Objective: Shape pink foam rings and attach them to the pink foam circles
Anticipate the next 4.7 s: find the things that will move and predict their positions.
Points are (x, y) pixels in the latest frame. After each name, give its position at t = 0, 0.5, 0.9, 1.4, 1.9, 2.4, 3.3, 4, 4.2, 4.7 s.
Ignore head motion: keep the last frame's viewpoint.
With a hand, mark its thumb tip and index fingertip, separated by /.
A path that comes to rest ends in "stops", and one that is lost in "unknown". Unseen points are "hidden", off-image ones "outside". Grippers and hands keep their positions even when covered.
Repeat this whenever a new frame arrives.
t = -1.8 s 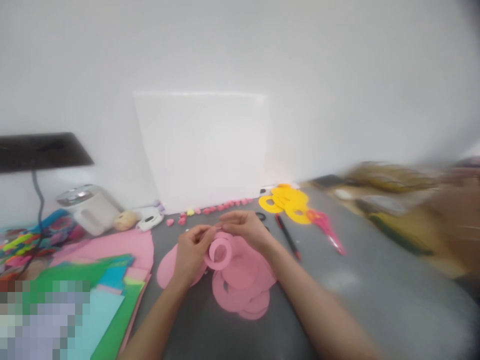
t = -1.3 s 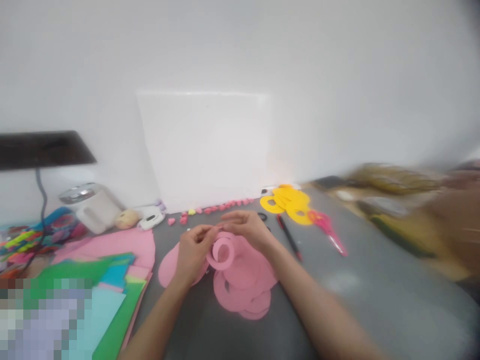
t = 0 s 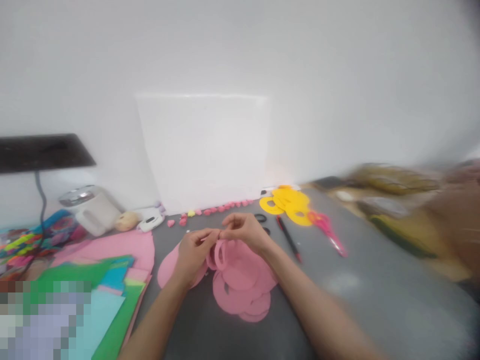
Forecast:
pink foam spiral ring: (218, 253) (226, 258) (228, 270) (224, 272) (218, 259) (220, 252) (220, 249) (224, 249) stops
left hand: (222, 231)/(224, 241) (223, 235)/(223, 249) (227, 240)/(221, 258) (229, 243)/(219, 260) (219, 231)/(218, 245) (220, 232)/(222, 234) (217, 230)/(218, 233) (217, 230)/(219, 236) (217, 229)/(219, 236) (220, 231)/(224, 237)
right hand: (222, 239)/(224, 227) (221, 243)/(221, 231) (221, 256)/(214, 237) (217, 266)/(210, 238) (218, 239)/(213, 234) (218, 231)/(216, 229) (222, 226)/(225, 228) (222, 226)/(225, 218) (221, 227)/(225, 220) (220, 233)/(227, 225)

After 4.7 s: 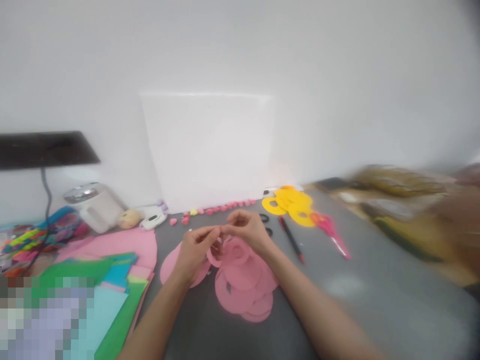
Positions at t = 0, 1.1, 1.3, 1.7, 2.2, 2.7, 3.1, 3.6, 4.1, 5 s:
pink foam spiral ring: (227, 249) (227, 253) (229, 256) (230, 262) (230, 262) (227, 258) (229, 257) (227, 252) (221, 247) (222, 247)
left hand: (223, 230)/(226, 236) (223, 231)/(225, 247) (224, 233)/(225, 251) (229, 243)/(222, 263) (229, 241)/(222, 261) (218, 227)/(218, 243) (221, 231)/(224, 237) (221, 228)/(222, 243) (220, 229)/(221, 230) (217, 228)/(219, 231)
right hand: (223, 232)/(229, 224) (222, 243)/(225, 226) (222, 247)/(224, 227) (219, 262)/(218, 230) (216, 260)/(217, 230) (219, 234)/(214, 232) (221, 229)/(217, 231) (231, 215)/(230, 220) (230, 214)/(231, 212) (234, 214)/(236, 214)

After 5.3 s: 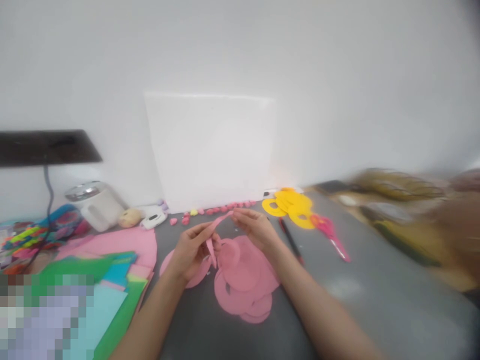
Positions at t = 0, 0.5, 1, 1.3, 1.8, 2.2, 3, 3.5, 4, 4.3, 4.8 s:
left hand: (216, 227)/(219, 229) (216, 227)/(220, 228) (217, 228)/(221, 227) (217, 228)/(222, 226) (220, 229)/(225, 227) (223, 229)/(225, 241) stops
right hand: (235, 214)/(235, 211) (235, 215)/(236, 210) (233, 217)/(236, 216) (232, 217)/(234, 216) (231, 219)/(231, 215) (227, 225)/(228, 222) (224, 228)/(230, 228) (226, 227)/(226, 224) (228, 226)/(227, 218) stops

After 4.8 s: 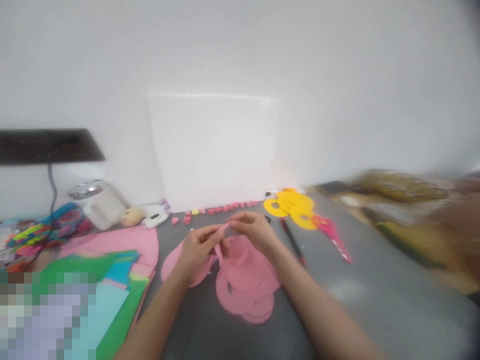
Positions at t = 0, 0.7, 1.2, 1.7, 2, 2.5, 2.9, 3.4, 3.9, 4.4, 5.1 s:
left hand: (227, 231)/(230, 243) (224, 229)/(227, 241) (223, 229)/(227, 243) (224, 229)/(228, 238) (223, 229)/(228, 236) (225, 229)/(229, 237) (221, 229)/(227, 226) (222, 229)/(228, 223) (222, 227)/(226, 221) (220, 227)/(225, 226) (220, 227)/(224, 227)

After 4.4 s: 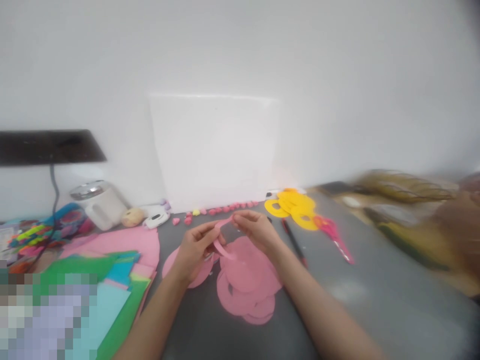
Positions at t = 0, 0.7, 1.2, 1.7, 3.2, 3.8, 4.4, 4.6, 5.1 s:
left hand: (221, 228)/(226, 227) (221, 228)/(225, 228) (221, 228)/(226, 225) (221, 227)/(227, 223) (222, 229)/(226, 226) (223, 230)/(224, 239) (223, 230)/(224, 237) (224, 232)/(226, 240) (222, 230)/(226, 232)

